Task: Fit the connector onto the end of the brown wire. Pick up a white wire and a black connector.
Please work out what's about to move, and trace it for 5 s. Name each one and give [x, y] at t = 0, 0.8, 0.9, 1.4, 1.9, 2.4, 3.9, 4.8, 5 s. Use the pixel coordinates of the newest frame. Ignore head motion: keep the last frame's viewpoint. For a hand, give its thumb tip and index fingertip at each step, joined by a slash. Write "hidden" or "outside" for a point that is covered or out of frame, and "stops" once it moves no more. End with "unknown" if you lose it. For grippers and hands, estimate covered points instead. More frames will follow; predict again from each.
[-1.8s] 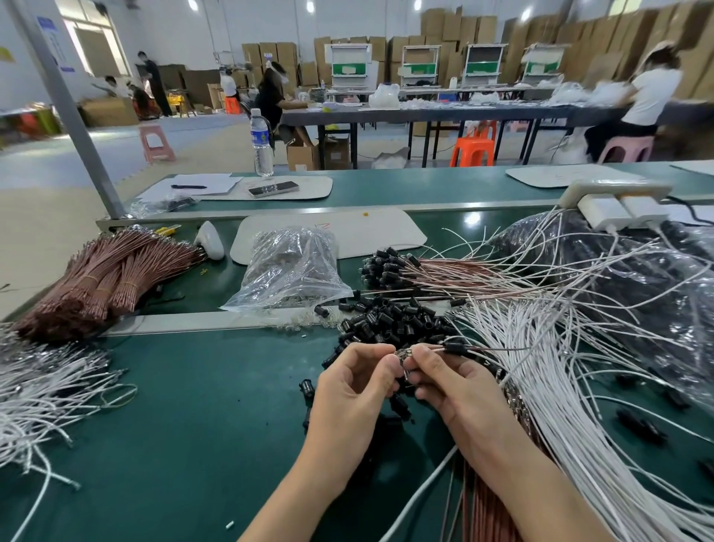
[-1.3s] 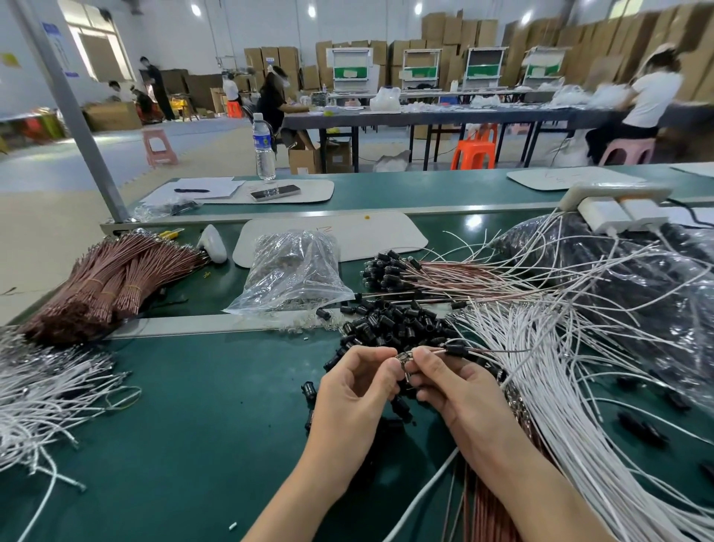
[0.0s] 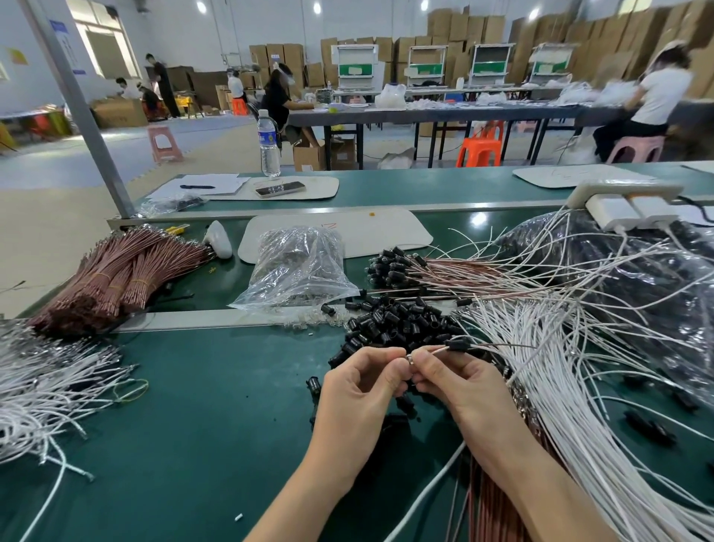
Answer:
brown and white wire pair with black connector: [455, 345] [448, 344] [447, 344] [449, 345] [436, 332] [440, 336] [440, 359] [428, 363] [432, 359]
left hand: [404, 365]/[406, 355] [402, 361]/[398, 354] [403, 361]/[395, 353] [401, 362]/[399, 353] [394, 352]/[392, 348] [404, 360]/[400, 356] [410, 366]/[405, 362] [389, 360]/[385, 378] [391, 355]/[388, 375]
right hand: [421, 351]/[406, 347] [418, 351]/[402, 353] [415, 358]/[398, 359] [413, 358]/[400, 361] [435, 342]/[419, 336] [448, 338]/[428, 319] [420, 354]/[407, 352] [423, 356]/[404, 357] [423, 350]/[403, 351]

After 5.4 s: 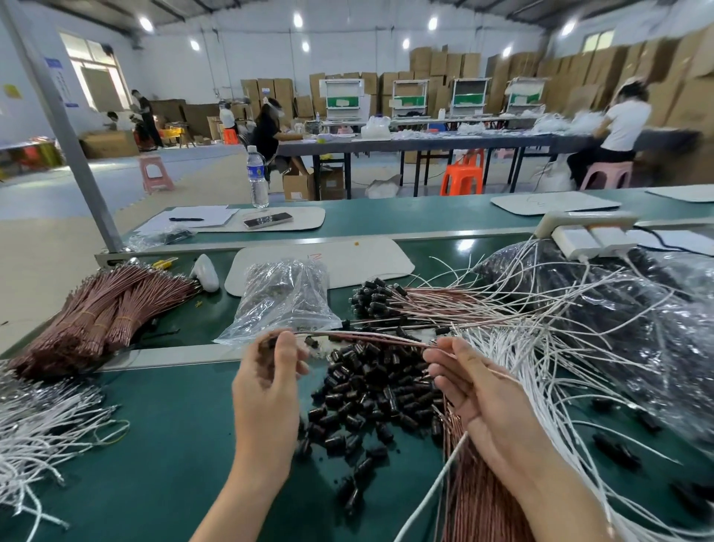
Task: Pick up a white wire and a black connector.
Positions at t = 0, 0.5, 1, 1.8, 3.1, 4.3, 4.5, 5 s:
brown and white wire pair with black connector: [374, 336] [426, 299] hidden hidden hidden hidden hidden hidden
brown wire: hidden hidden hidden [438, 517] [295, 415] [351, 373] stops
black connector: hidden hidden hidden hidden [437, 401] [429, 373] [424, 373] [423, 376]
left hand: [288, 335]/[301, 344] [369, 259]/[346, 264] [308, 358]/[310, 370] [318, 416]/[315, 434] [333, 328]/[343, 331] [283, 369]/[289, 369] stops
right hand: [457, 344]/[435, 341] [480, 269]/[476, 267] [448, 341]/[437, 334] [474, 396]/[462, 367] [428, 394]/[419, 377] [436, 379]/[429, 360] [436, 381]/[426, 363] [433, 385]/[426, 368]

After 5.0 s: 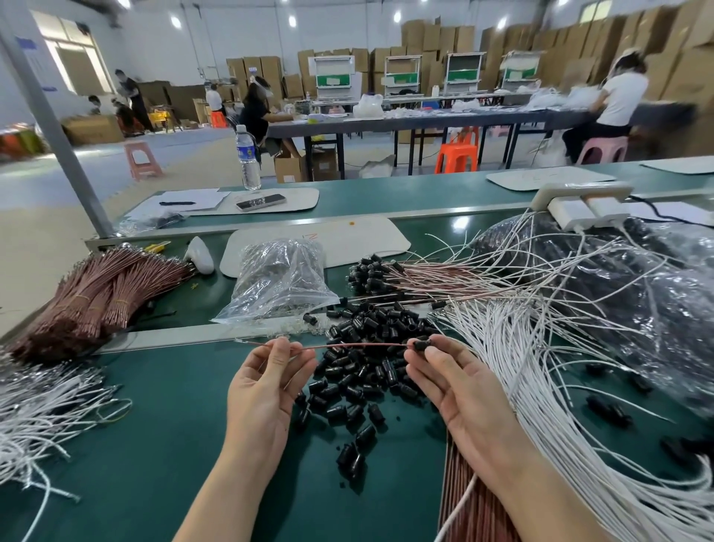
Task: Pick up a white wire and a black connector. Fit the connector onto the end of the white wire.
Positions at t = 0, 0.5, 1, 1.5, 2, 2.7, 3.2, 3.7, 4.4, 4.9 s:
brown wire: [348, 344] [353, 349] [347, 349] [342, 349] [345, 353] [457, 321] [541, 318] [517, 314] [475, 327] [480, 325]
black connector: [422, 345] [428, 343] [425, 338] [416, 346] [410, 347] [475, 317] [532, 322] [505, 320] [453, 340] [452, 339]
white wire: hidden hidden hidden hidden hidden hidden [453, 339] [393, 253] [283, 378] [294, 366]
left hand: [283, 342]/[288, 344] [294, 344]/[298, 344] [295, 341]/[303, 348] [286, 339]/[300, 348] [303, 343]/[308, 349] [388, 314]/[382, 306] [442, 329]/[426, 333] [348, 212]/[351, 212] [337, 348]/[334, 338] [353, 348]/[360, 347]
right hand: [432, 353]/[424, 338] [436, 351]/[429, 335] [432, 351]/[426, 331] [421, 356]/[416, 333] [415, 358]/[410, 334] [473, 327]/[466, 308] [539, 322]/[529, 302] [502, 327]/[498, 305] [459, 340]/[447, 322] [454, 344]/[446, 321]

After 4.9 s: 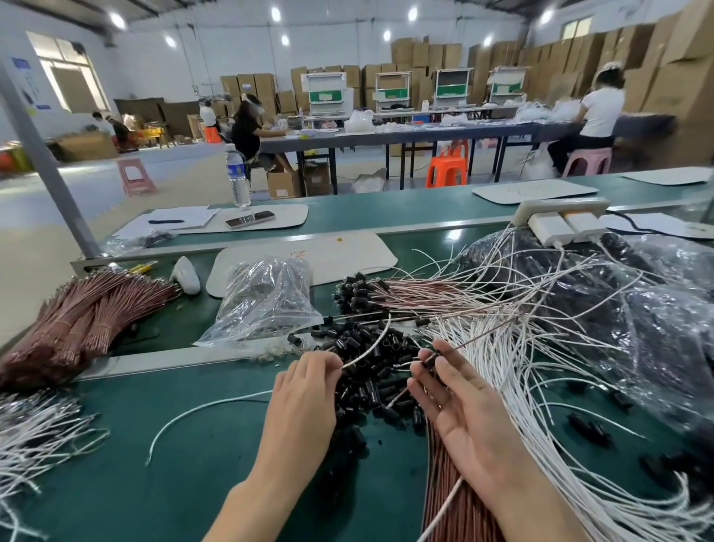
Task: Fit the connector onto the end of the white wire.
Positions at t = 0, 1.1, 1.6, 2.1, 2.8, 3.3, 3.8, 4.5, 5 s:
brown wire: [460, 346] [439, 351] [427, 359] [417, 370] [421, 388] [421, 391] [421, 390] [413, 382] [417, 378]
black connector: [432, 361] [423, 368] [413, 370] [406, 374] [386, 393] [383, 398] [380, 398] [377, 403] [373, 406]
white wire: [273, 392] [292, 405] [281, 415] [264, 431] [251, 442] stops
left hand: [334, 372]/[341, 371] [325, 403]/[334, 399] [338, 403]/[335, 402] [339, 405]/[328, 412] [336, 404]/[336, 405] [350, 402]/[347, 408] [350, 407]/[348, 418] [363, 420]/[357, 420] [363, 423]/[355, 419]
right hand: [434, 366]/[425, 343] [427, 369]/[410, 352] [417, 375]/[405, 356] [412, 382]/[400, 360] [391, 403]/[378, 378] [391, 402]/[375, 377] [384, 402]/[373, 376] [383, 403]/[370, 384] [378, 409]/[364, 389]

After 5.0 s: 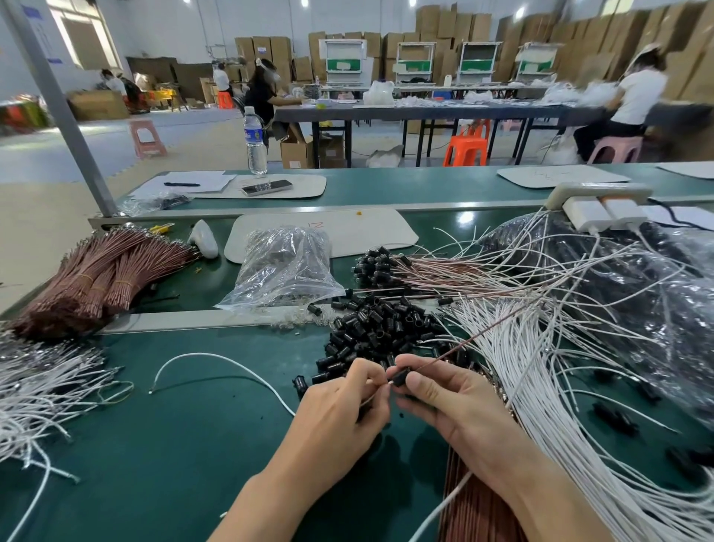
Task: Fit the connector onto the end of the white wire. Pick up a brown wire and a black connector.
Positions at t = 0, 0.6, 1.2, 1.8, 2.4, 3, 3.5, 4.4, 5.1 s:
brown wire: [448, 352] [450, 366] [456, 369] [461, 353] [461, 360] [456, 353] [467, 349] [458, 356] [429, 352]
black connector: [402, 377] [399, 376] [401, 372] [427, 355] [401, 371] [400, 372] [428, 353] [381, 371] [354, 356]
white wire: [281, 402] [286, 390] [291, 383] [386, 367] [377, 377] [384, 376] [400, 362] [410, 359] [446, 338]
left hand: [391, 393]/[383, 388] [389, 387]/[385, 383] [383, 373]/[385, 370] [381, 367]/[378, 369] [389, 374]/[385, 371] [391, 379]/[387, 377] [383, 374]/[382, 375] [386, 371]/[385, 357] [353, 354]/[356, 344]
right hand: [407, 380]/[392, 360] [407, 377]/[392, 359] [409, 372]/[394, 354] [438, 353]/[417, 339] [414, 364]/[405, 359] [413, 365]/[410, 346] [445, 346]/[435, 342] [437, 348]/[426, 343] [519, 325]/[512, 323]

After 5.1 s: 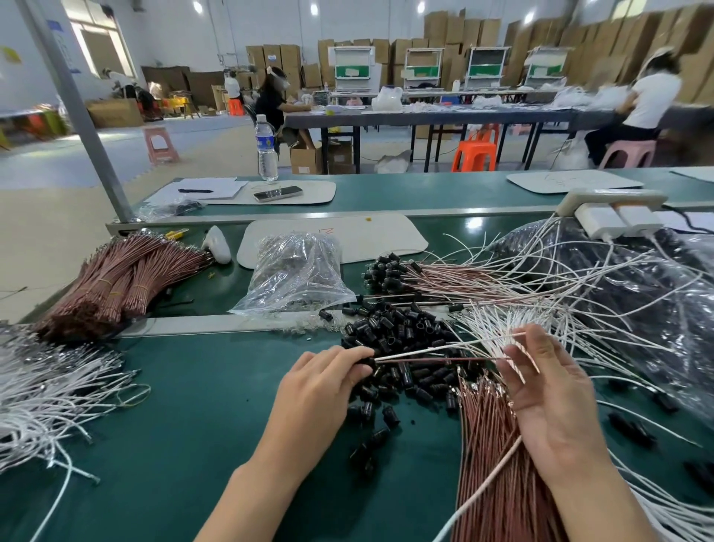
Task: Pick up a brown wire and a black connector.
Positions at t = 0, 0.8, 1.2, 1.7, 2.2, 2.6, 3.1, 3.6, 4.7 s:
brown wire: [441, 360] [463, 373] [484, 361] [483, 359] [481, 359] [485, 362] [486, 363] [482, 359] [476, 356]
black connector: [366, 362] [400, 379] [429, 364] [435, 367] [432, 374] [436, 373] stops
white wire: [457, 345] [477, 372] [489, 362] [490, 364] [489, 364] [490, 369] [491, 367] [488, 364] [485, 360]
left hand: [365, 361]/[368, 350] [398, 379]/[404, 359] [399, 387]/[404, 372] [403, 388]/[409, 366] [392, 388]/[407, 370] [393, 384]/[408, 367] [396, 377]/[409, 387] [399, 383]/[408, 386] [401, 392]/[405, 396]
right hand: [532, 334]/[524, 332] [427, 369]/[406, 355] [454, 349]/[438, 343] [447, 351]/[423, 352] [443, 358]/[419, 362] [417, 374]/[418, 365] [418, 377]/[421, 363] [418, 376]/[421, 361] [409, 389]/[412, 355]

